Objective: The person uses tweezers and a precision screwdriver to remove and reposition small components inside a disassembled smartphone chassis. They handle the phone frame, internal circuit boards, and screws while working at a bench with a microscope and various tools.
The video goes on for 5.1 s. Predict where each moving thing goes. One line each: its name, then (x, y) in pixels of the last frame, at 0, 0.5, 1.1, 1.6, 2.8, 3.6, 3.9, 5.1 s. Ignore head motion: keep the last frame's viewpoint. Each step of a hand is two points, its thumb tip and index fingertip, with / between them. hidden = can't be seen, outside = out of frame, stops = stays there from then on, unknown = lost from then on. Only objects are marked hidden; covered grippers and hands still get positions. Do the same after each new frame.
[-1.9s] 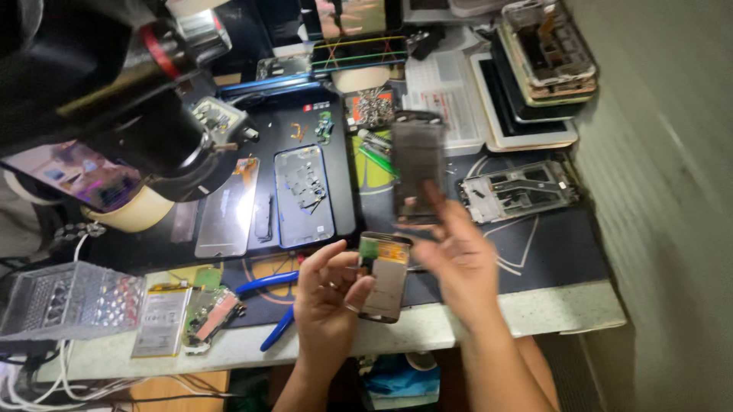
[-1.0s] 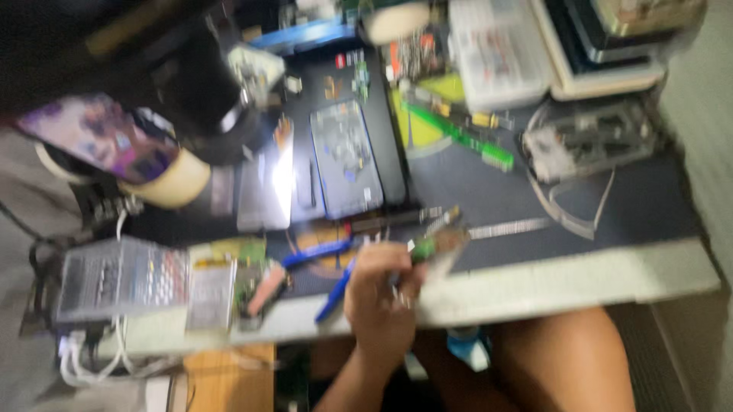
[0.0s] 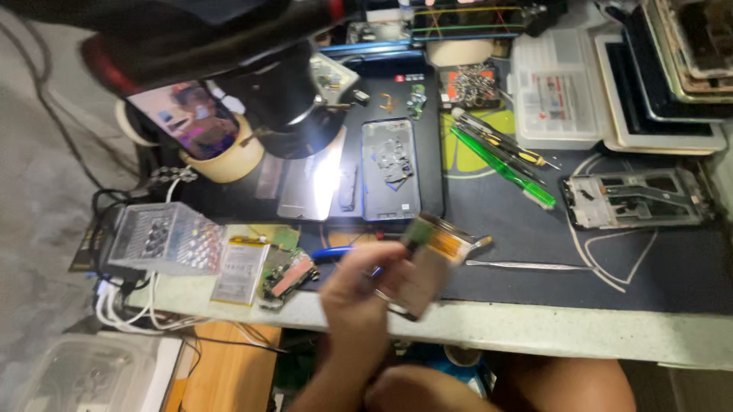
small phone display with orange flex cable: (426, 265) (423, 255) (469, 223) (467, 224) (318, 158) (317, 152) stops
left hand: (405, 266)/(398, 247) (403, 267)/(389, 237) (404, 261)/(398, 239) (321, 151)/(332, 119) (303, 237)/(318, 187) (312, 214)/(331, 192) (434, 231)/(430, 223) (478, 244)/(474, 238)
right hand: outside (444, 258)/(444, 217) (488, 230)/(501, 198) (485, 230)/(498, 197) (334, 110)/(335, 99) (475, 144)/(491, 174) (658, 133)/(650, 152) (588, 244)/(582, 228)

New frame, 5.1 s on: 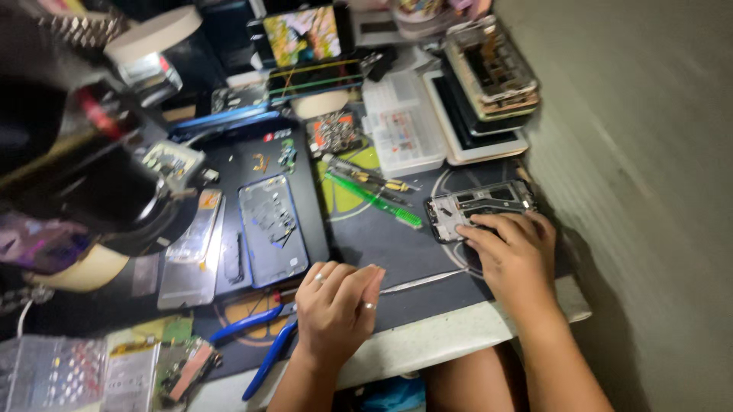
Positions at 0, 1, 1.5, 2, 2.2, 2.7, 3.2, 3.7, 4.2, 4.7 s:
white phone front assembly with cracked screen: (490, 59) (473, 48) (430, 100) (387, 246) (389, 244) (405, 238) (401, 235) stops
left hand: (378, 274)/(371, 270) (392, 280)/(383, 279) (377, 267)/(365, 269) (336, 250)/(330, 231) (344, 249)/(338, 230) (347, 279)/(353, 260) (354, 269)/(347, 268) (351, 266)/(349, 260) (346, 268)/(351, 267) (339, 263)/(339, 250)
right hand: (474, 242)/(464, 230) (478, 68)/(484, 69) (492, 123)/(503, 126) (444, 230)/(442, 230) (444, 221)/(444, 219) (470, 233)/(490, 178) (476, 223)/(460, 176) (467, 231)/(461, 174) (466, 240)/(467, 171) (449, 255)/(443, 188)

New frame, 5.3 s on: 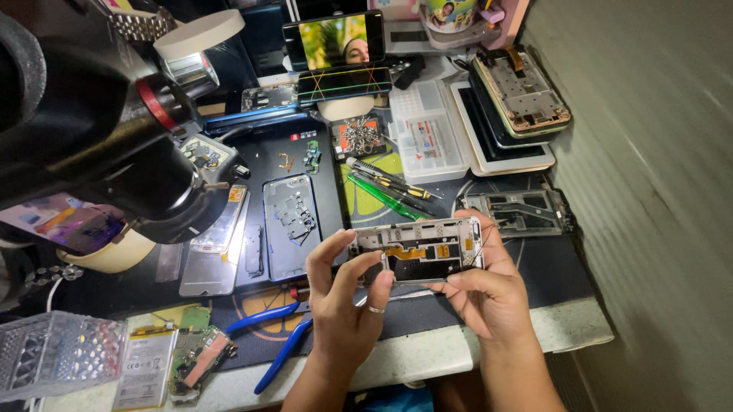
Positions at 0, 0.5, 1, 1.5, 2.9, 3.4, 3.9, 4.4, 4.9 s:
white phone front assembly with cracked screen: (417, 252) (407, 262) (408, 263) (432, 253) (430, 248) (448, 280) (562, 229) (461, 287) (441, 305)
silver tweezers: (410, 295) (410, 295) (410, 295) (410, 295) (410, 295) (410, 295) (444, 294) hidden hidden
left hand: (386, 275)/(374, 257) (375, 270)/(370, 270) (376, 275)/(368, 282) (342, 263)/(338, 260) (373, 286)/(364, 245) (397, 284)/(386, 265) (426, 307)/(427, 288) (320, 351)/(321, 317) (359, 325)/(352, 291)
right hand: (455, 279)/(459, 212) (448, 288)/(447, 220) (452, 285)/(446, 216) (477, 271)/(473, 205) (474, 268)/(468, 203) (470, 292)/(501, 228) (626, 259)/(626, 252) (482, 279)/(487, 274) (460, 297)/(459, 285)

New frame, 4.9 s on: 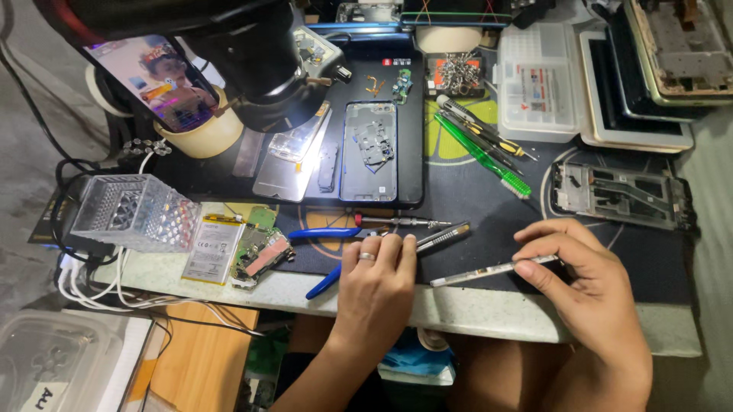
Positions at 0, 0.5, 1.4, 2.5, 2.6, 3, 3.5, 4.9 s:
white phone front assembly with cracked screen: (495, 270) (484, 265) (494, 264) (497, 261) (493, 262) (491, 280) (488, 272) (485, 239)
metal precision tool with brass end: (435, 240) (435, 240) (435, 240) (440, 247) (443, 247) (439, 245) (442, 249) (371, 201)
left hand: (406, 266)/(407, 233) (327, 294)/(337, 258) (397, 240)/(406, 221) (394, 265)/(418, 247) (396, 266)/(418, 249) (399, 254)/(414, 243) (402, 273)/(415, 255) (384, 214)/(373, 197)
right hand: (518, 268)/(521, 256) (512, 260)/(510, 248) (523, 261)/(525, 254) (532, 256)/(532, 251) (524, 258)/(523, 252) (519, 287)/(521, 278) (514, 271)/(515, 262) (507, 233)/(511, 222)

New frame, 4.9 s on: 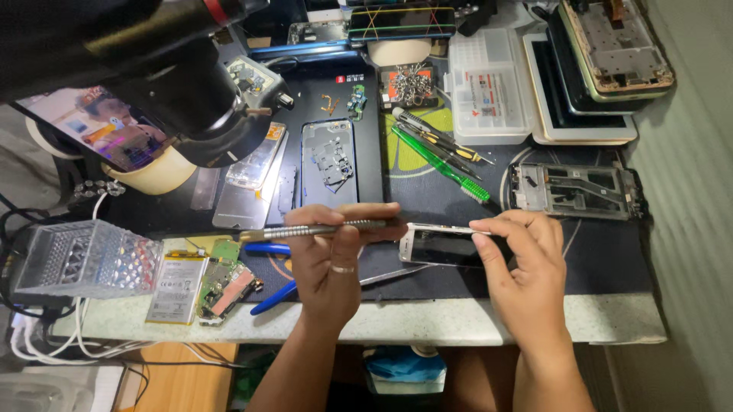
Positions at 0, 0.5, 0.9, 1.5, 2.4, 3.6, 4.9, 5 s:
metal precision tool with brass end: (321, 229) (344, 249) (345, 256) (340, 274) (366, 304) (366, 325) (375, 323) (378, 329)
left hand: (349, 234)/(336, 218) (396, 244)/(369, 236) (400, 242)/(390, 231) (396, 246)/(385, 238) (429, 266)/(413, 257) (419, 273)/(419, 267) (432, 272)/(426, 265) (434, 273)/(427, 264)
right hand: (477, 238)/(478, 226) (450, 250)/(460, 227) (451, 246)/(461, 225) (461, 245)/(469, 235) (442, 252)/(451, 236) stops

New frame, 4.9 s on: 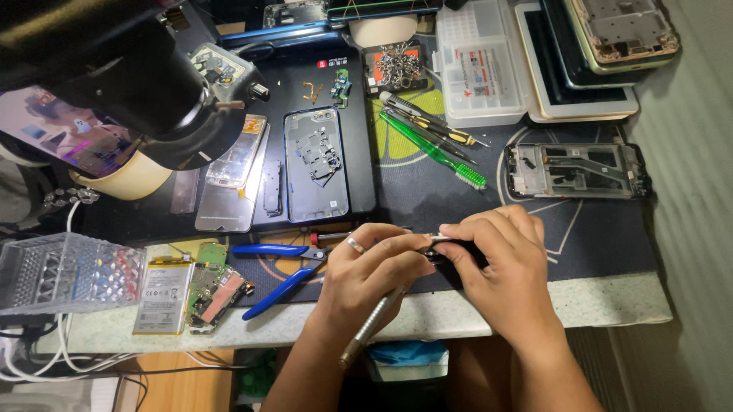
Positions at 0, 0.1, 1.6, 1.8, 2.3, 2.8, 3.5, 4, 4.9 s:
metal precision tool with brass end: (373, 322) (376, 328) (351, 308) (351, 300) (374, 314) (364, 245) (356, 296) (347, 299) (352, 300)
left hand: (430, 265)/(424, 259) (432, 266)/(424, 257) (421, 266)/(413, 257) (423, 262)/(413, 255) (425, 263)/(426, 257) (424, 246)/(412, 238) (425, 261)/(413, 256) (427, 262)/(409, 256) (430, 270)/(415, 264)
right hand: (439, 246)/(446, 231) (439, 246)/(446, 231) (434, 245)/(444, 230) (434, 243)/(445, 228) (436, 243)/(445, 229) (436, 247)/(445, 229) (452, 245)/(465, 226) stops

